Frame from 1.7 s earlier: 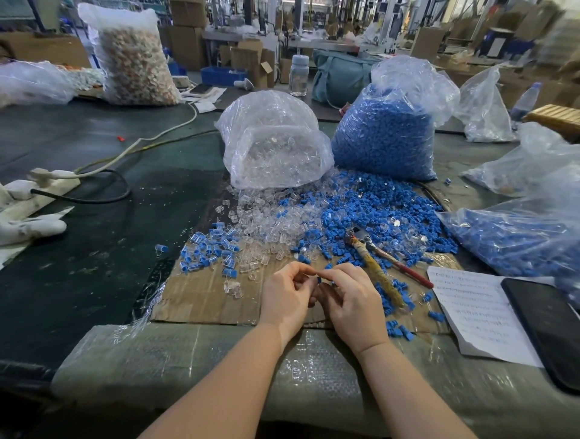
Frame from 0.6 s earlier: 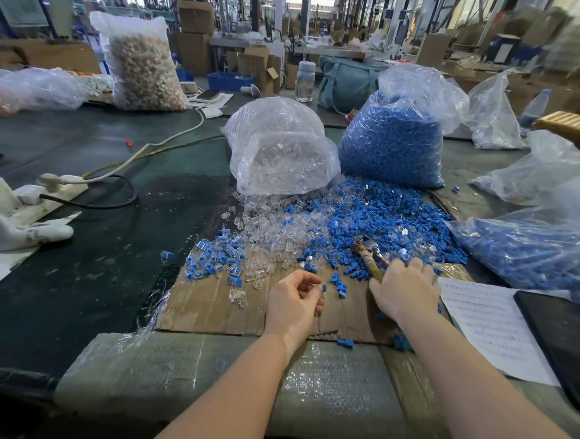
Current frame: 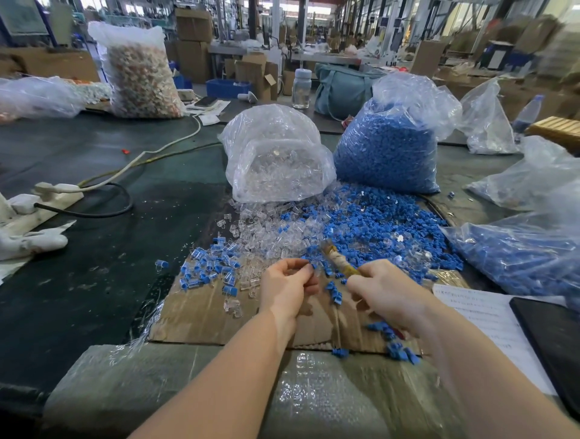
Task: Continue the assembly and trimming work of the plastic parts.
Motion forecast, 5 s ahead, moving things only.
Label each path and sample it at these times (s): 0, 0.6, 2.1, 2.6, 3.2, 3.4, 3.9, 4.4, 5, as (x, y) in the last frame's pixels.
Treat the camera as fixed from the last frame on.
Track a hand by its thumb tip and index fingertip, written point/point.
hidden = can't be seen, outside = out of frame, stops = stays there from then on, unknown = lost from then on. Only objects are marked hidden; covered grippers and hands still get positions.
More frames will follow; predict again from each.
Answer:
pliers with yellow and red handles: (346, 269) (335, 286) (333, 287) (372, 275) (366, 262) (365, 261) (385, 282) stops
blue and clear plastic assembly: (311, 265) (300, 256) (297, 258) (259, 260) stops
small blue plastic part: (340, 352) (340, 352) (340, 352) (340, 352) (340, 352) (345, 352) (302, 296) hidden hidden
left hand: (310, 266)/(309, 263) (295, 259)/(296, 255) (294, 261)/(295, 256) (251, 257)/(258, 243) (346, 315)/(344, 303) (361, 359)/(354, 336) (303, 282)/(303, 288) (296, 282)/(297, 272) (314, 292)/(313, 273)
right hand: (346, 283)/(352, 292) (334, 298)/(332, 299) (336, 304)/(332, 305) (352, 278)/(378, 264) (361, 272)/(362, 255) (365, 274)/(355, 264) (335, 287)/(332, 283) (328, 281)/(322, 271) (318, 284)/(314, 280)

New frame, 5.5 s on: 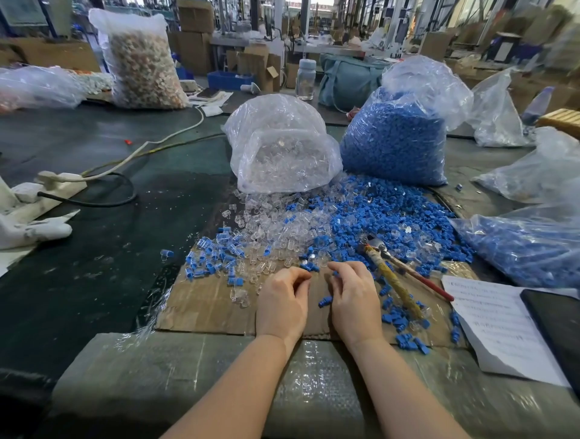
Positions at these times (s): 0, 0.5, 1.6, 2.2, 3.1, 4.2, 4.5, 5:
left hand: (307, 276)/(313, 270) (309, 278)/(314, 272) (338, 295)/(328, 289) (310, 276)/(314, 272) (308, 277)/(313, 278) (306, 276)/(311, 278) (305, 275)/(313, 260) (305, 275)/(312, 268)
right hand: (335, 271)/(329, 261) (337, 281)/(324, 244) (343, 272)/(335, 264) (324, 277)/(316, 271) (344, 276)/(343, 268) (347, 282)/(338, 261) (341, 278)/(331, 272) (335, 284)/(323, 267)

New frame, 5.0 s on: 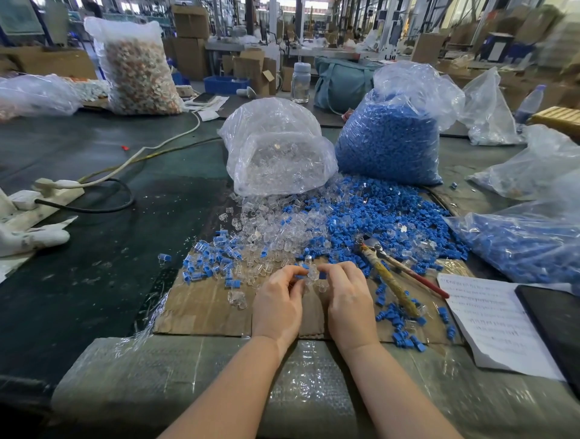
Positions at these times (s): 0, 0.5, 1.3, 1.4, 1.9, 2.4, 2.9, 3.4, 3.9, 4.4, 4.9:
small blue plastic part: hidden hidden hidden hidden (322, 276) (315, 283) (317, 280) (312, 282) stops
left hand: (301, 276)/(308, 269) (303, 277)/(309, 273) (301, 277)/(308, 274) (301, 277)/(308, 273) (302, 278)/(308, 274) (304, 279)/(309, 272) (308, 280)/(311, 276) (308, 282)/(312, 280) (312, 285)/(318, 285) (303, 278)/(309, 278) (305, 279)/(310, 278)
right hand: (331, 284)/(319, 267) (319, 282)/(313, 279) (323, 284)/(316, 263) (321, 285)/(315, 268) (325, 281)/(315, 268) (322, 281)/(318, 277) (321, 280)/(320, 273) (316, 285)/(314, 283) (316, 287)/(314, 286) (314, 287)/(304, 273) (314, 286)/(305, 276)

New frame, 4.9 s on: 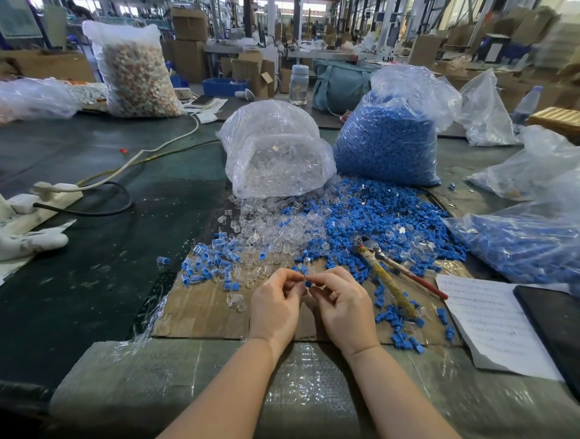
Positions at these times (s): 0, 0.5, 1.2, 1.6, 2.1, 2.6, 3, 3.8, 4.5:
pliers with yellow and red handles: (390, 273) (390, 273) (377, 266) (332, 264) (320, 270) (323, 271) (319, 272) (316, 272) (315, 275)
small blue plastic part: (308, 283) (307, 284) (303, 275) (292, 241) (282, 240) (282, 240) hidden hidden hidden
left hand: (303, 281)/(309, 280) (305, 281)/(307, 280) (302, 275)/(303, 272) (288, 243)/(289, 243) (277, 243)/(278, 241) (279, 244)/(279, 242) (273, 240)/(275, 240) (273, 245)/(275, 243) (272, 250)/(273, 248)
right hand: (312, 287)/(304, 278) (314, 286)/(309, 273) (372, 272)/(395, 269) (328, 277)/(331, 284) (329, 297)/(320, 284) (334, 299)/(319, 277) (331, 302)/(318, 288) (326, 305)/(313, 286) (326, 308)/(308, 285)

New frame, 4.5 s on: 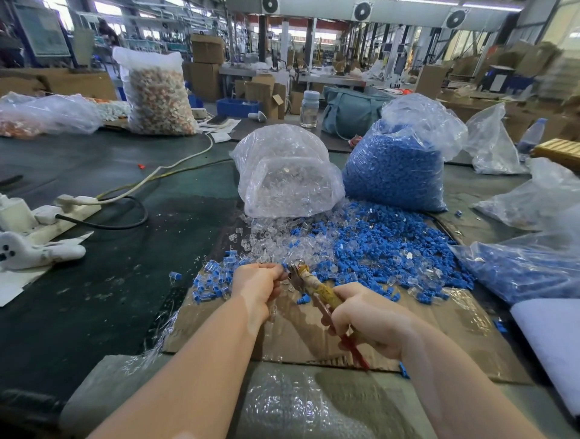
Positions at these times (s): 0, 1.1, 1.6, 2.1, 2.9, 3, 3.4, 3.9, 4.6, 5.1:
pliers with yellow and red handles: (326, 300) (326, 301) (325, 298) (375, 285) (391, 292) stops
left hand: (282, 270)/(283, 268) (285, 267)/(288, 267) (284, 271)/(285, 268) (241, 273)/(232, 263) (305, 296)/(308, 274) (306, 296)/(308, 274) (313, 303)/(319, 282) (319, 307)/(317, 303) (319, 312)/(315, 308) (321, 310)/(317, 316)
right hand: (334, 332)/(317, 307) (337, 336)/(325, 317) (334, 333)/(320, 317) (365, 295)/(389, 272) (336, 301)/(339, 291) (330, 305)/(329, 301) (325, 309)/(321, 295) (341, 303)/(340, 292) (353, 310)/(342, 300) (346, 310)/(338, 301)

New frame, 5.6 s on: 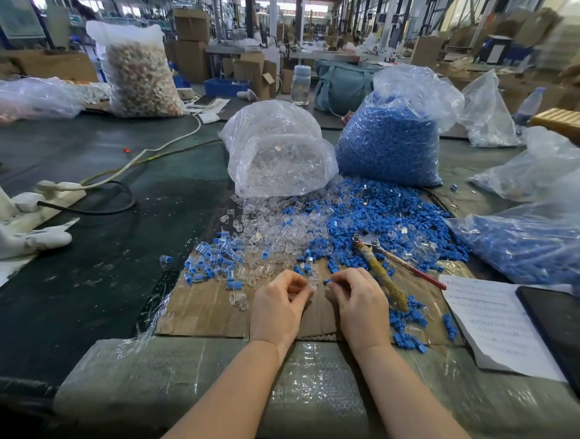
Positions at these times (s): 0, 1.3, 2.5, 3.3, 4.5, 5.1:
pliers with yellow and red handles: (387, 267) (387, 267) (387, 267) (387, 267) (363, 259) (324, 272)
small blue plastic part: (327, 281) (321, 282) (309, 286) (309, 287) (304, 277) (286, 244)
left hand: (312, 288)/(310, 284) (306, 285)/(311, 282) (303, 285)/(310, 283) (306, 285)/(310, 284) (300, 278)/(304, 274) (281, 247)/(283, 243)
right hand: (332, 283)/(332, 284) (328, 282)/(329, 286) (316, 291)/(319, 293) (310, 294)/(311, 279) (362, 269)/(373, 269) (320, 285)/(324, 289)

